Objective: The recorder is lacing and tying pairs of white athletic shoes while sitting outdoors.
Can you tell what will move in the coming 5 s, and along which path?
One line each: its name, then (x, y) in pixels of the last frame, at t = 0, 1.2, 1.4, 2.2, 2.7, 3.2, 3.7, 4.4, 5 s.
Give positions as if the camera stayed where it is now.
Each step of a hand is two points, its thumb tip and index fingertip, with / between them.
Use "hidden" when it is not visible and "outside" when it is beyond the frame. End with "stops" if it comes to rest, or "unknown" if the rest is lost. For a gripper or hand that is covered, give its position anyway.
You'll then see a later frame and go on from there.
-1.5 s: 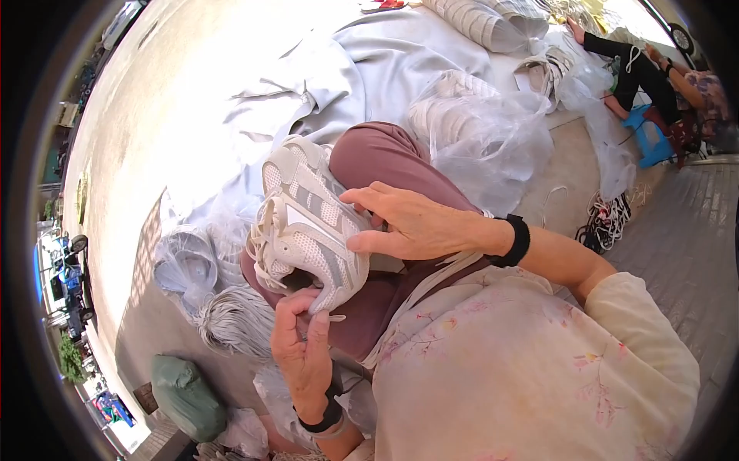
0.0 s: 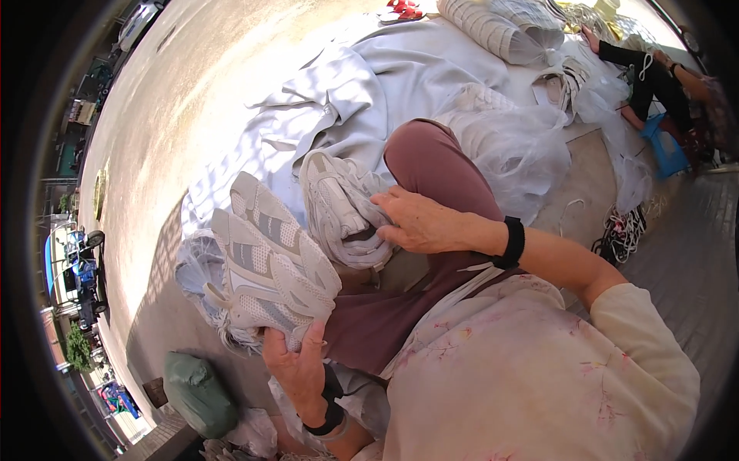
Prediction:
laced white shoe upper: (275, 297) (219, 355) (217, 371) (252, 348) (296, 237) (320, 185) (289, 173) (356, 133) (385, 95)
stack of white shoe uppers: (344, 210) (335, 213) (339, 211) (339, 209) (376, 190) (376, 190) (376, 190) (376, 190) (357, 185)
unlaced white shoe upper: (263, 256) (206, 330) (203, 346) (233, 324) (301, 194) (336, 137) (311, 118) (372, 111) (330, 215)
left hand: (323, 321)/(305, 304) (238, 374)/(221, 364) (233, 379)/(219, 373) (278, 351)/(265, 349) (331, 288)/(317, 277) (350, 232)/(329, 206) (339, 211)/(312, 182) (361, 162)/(323, 125) (347, 235)/(316, 213)
right hand: (384, 229)/(376, 202) (384, 226)/(367, 188) (381, 224)/(357, 191) (380, 259)/(354, 243) (348, 320)/(303, 308) (488, 177)/(487, 158) (492, 130)/(490, 108) (371, 179)/(341, 148) (406, 122)/(400, 110)

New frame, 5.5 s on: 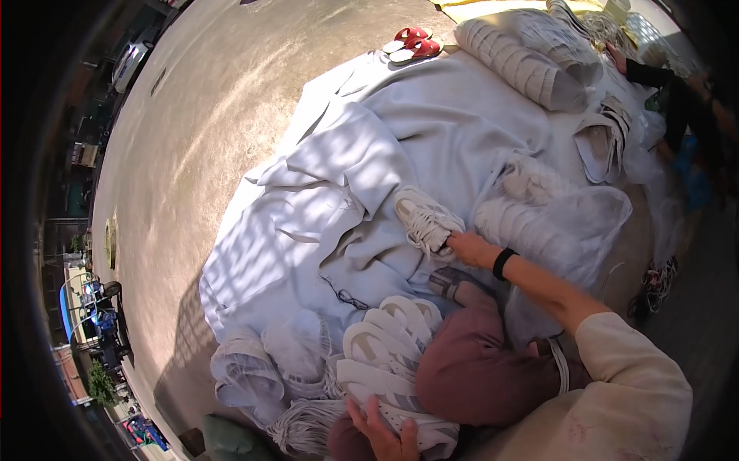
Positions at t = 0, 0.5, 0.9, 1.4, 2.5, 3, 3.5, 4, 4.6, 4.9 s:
laced white shoe upper: (428, 224) (420, 236) stops
stack of white shoe uppers: (398, 346) (396, 355) (397, 378) (397, 382) (400, 366) (402, 366) (393, 388) (410, 377) (408, 370) (402, 362)
unlaced white shoe upper: (390, 398) (394, 405) (405, 419) (387, 393) (339, 415) (339, 426) (341, 435) (372, 446) (387, 442) (403, 434)
left hand: (410, 419)/(372, 399) (406, 422)/(370, 399) (430, 436)/(394, 423) (407, 426)/(377, 415) (328, 451)/(320, 433) outside/(324, 449) outside/(324, 455) outside outside/(342, 457) (383, 460)/(363, 447)
right hand: (457, 251)/(450, 244) (461, 253)/(458, 247) (464, 444)/(439, 422) (447, 395)/(450, 384) (427, 388)/(432, 356) (426, 387)/(427, 359) (423, 418)/(432, 376) (427, 418)/(427, 372) (431, 413)/(432, 377) (436, 409)/(430, 372)

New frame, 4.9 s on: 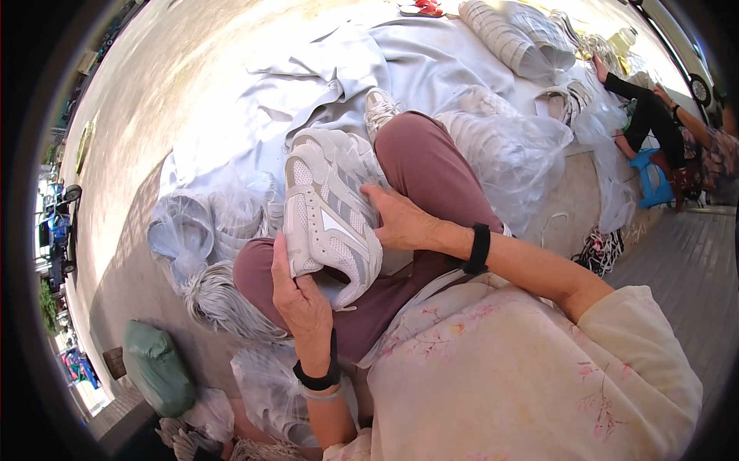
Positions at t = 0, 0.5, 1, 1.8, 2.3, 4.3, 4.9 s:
unlaced white shoe upper: (327, 228) (332, 217) (330, 212) (333, 205) (340, 199) stops
small bunch of white shoelaces: (430, 292) (430, 292) (430, 292) (430, 292) (430, 292) (463, 267) (461, 263)
single white shoelace: hidden hidden hidden hidden hidden (465, 244) (497, 194)
left hand: (294, 270)/(278, 235) (325, 265)/(307, 222) (348, 267)/(321, 227) (348, 251)/(330, 223) (354, 243)/(341, 215) (436, 281)/(436, 265) (412, 291)/(412, 287)
right hand: (366, 232)/(368, 190) (366, 244)/(352, 195) (374, 240)/(356, 204) (377, 229)/(371, 204) (388, 218)/(387, 211) (485, 242)/(485, 238) (492, 177)/(491, 182)

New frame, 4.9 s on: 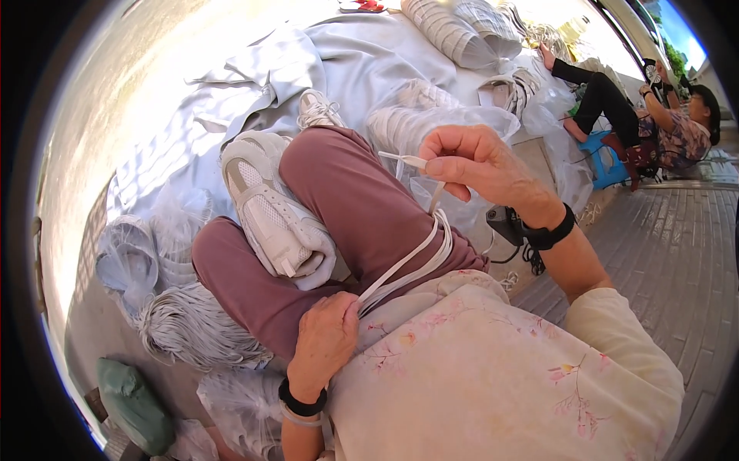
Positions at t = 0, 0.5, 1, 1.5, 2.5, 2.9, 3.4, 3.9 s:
small bunch of white shoelaces: (406, 270) (409, 274) (412, 281) (405, 275) (414, 218) (366, 250) (333, 262) (275, 299)
single white shoelace: (436, 196) (197, 312) (181, 254) (297, 262) (300, 266) (251, 299) (237, 308) hidden
left hand: (356, 306)/(356, 302) (357, 275)/(352, 260) (371, 253)/(374, 245) (172, 312)/(206, 289) (243, 336)/(245, 336) (379, 269)/(353, 226) (324, 260)/(322, 240) (211, 282)/(224, 264)
right hand: (429, 177)/(428, 183) (251, 299)/(251, 300) (240, 258)/(236, 262) (383, 257)/(366, 245) (414, 207)/(410, 200) (377, 240)/(370, 232) (348, 254)/(330, 242) (454, 297)/(429, 280)

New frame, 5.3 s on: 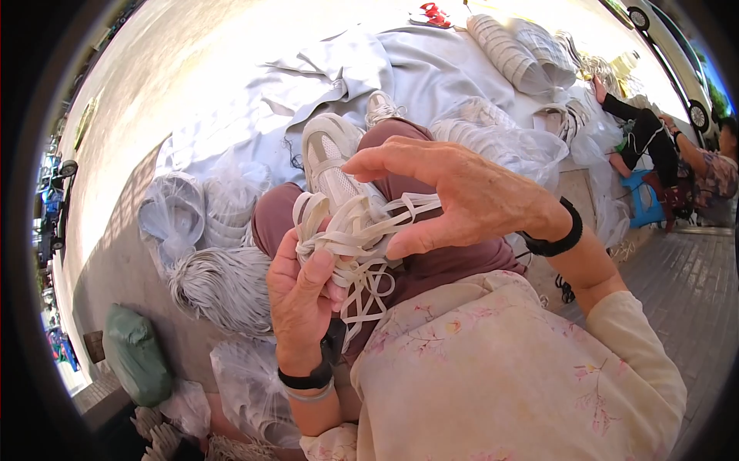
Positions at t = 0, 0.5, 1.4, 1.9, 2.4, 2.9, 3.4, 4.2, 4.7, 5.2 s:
small bunch of white shoelaces: (346, 240) (355, 253) (173, 278) (182, 348) (205, 322) (216, 337) (300, 277) (427, 243) (430, 246) (446, 254)
single white shoelace: hidden hidden hidden hidden hidden hidden hidden (424, 195) (413, 197) (541, 133)
left hand: (319, 251)/(322, 221) (356, 283)/(348, 261) (104, 377)/(107, 366) unknown
right hand: (387, 239)/(355, 170) (396, 230)/(388, 227) (466, 105)/(453, 118) (419, 156)/(414, 154) (426, 117)/(420, 132) (487, 122)/(481, 114) (379, 261)/(351, 243) (495, 198)/(490, 193) (473, 218)/(471, 215) (676, 52)/(672, 50)

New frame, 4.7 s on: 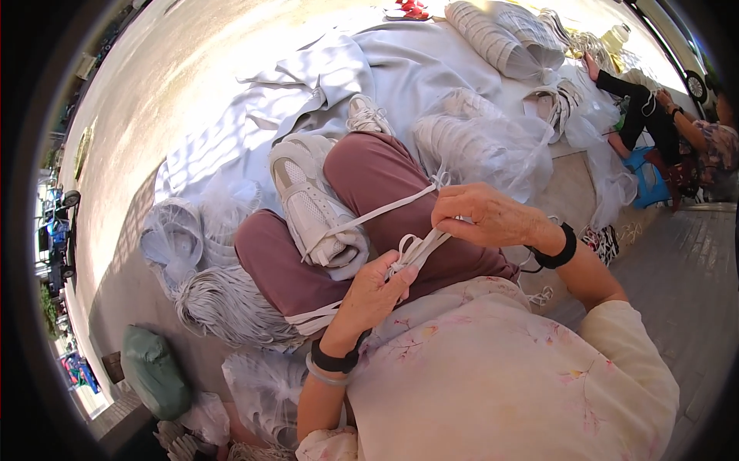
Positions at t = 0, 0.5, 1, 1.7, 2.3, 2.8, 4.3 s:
small bunch of white shoelaces: (406, 256) (430, 259) (411, 272) (422, 277) stops
single white shoelace: (381, 211) (524, 123) (536, 137) (451, 166) (297, 257) (332, 265) (358, 250)
left hand: (415, 266)/(413, 272) (430, 277)/(416, 273) (404, 284)/(394, 283) (411, 284)/(389, 245) (166, 300)/(183, 310) (154, 390)/(162, 393) (334, 292)/(327, 288)

